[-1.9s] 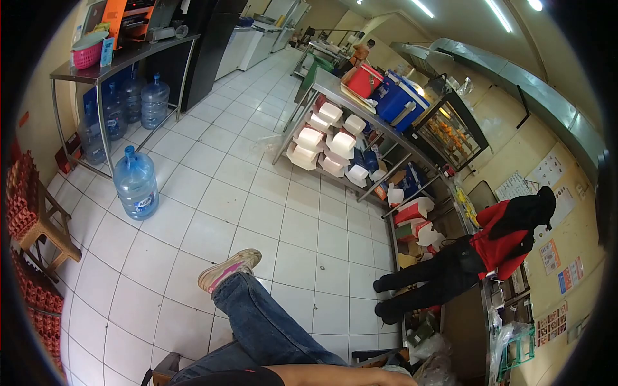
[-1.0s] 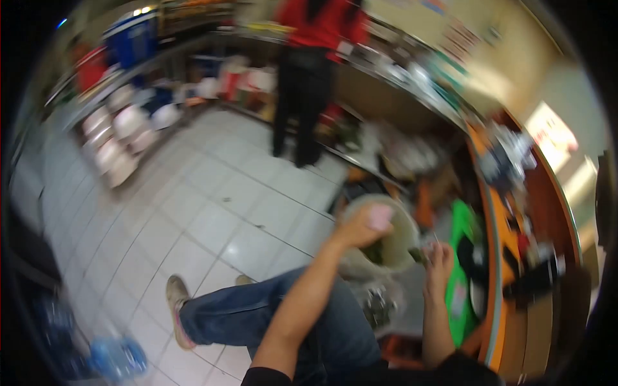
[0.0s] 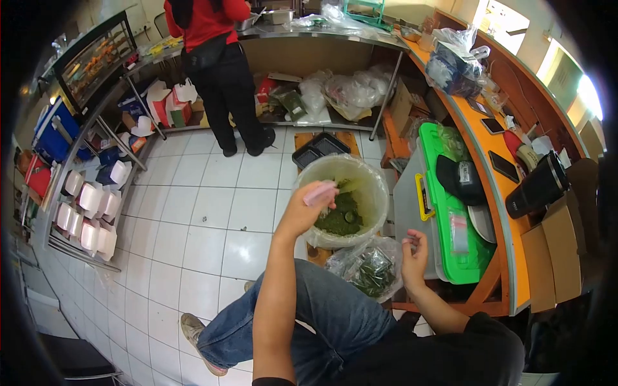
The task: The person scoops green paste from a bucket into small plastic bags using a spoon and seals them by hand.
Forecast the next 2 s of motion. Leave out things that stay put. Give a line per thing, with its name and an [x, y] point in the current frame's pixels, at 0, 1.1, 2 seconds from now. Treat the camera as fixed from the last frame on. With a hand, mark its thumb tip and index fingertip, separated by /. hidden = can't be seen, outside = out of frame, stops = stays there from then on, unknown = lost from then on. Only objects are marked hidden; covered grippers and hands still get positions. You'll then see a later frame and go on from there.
right hand: [401, 241]/[407, 232] [356, 198]/[355, 186] [343, 199]/[346, 193]

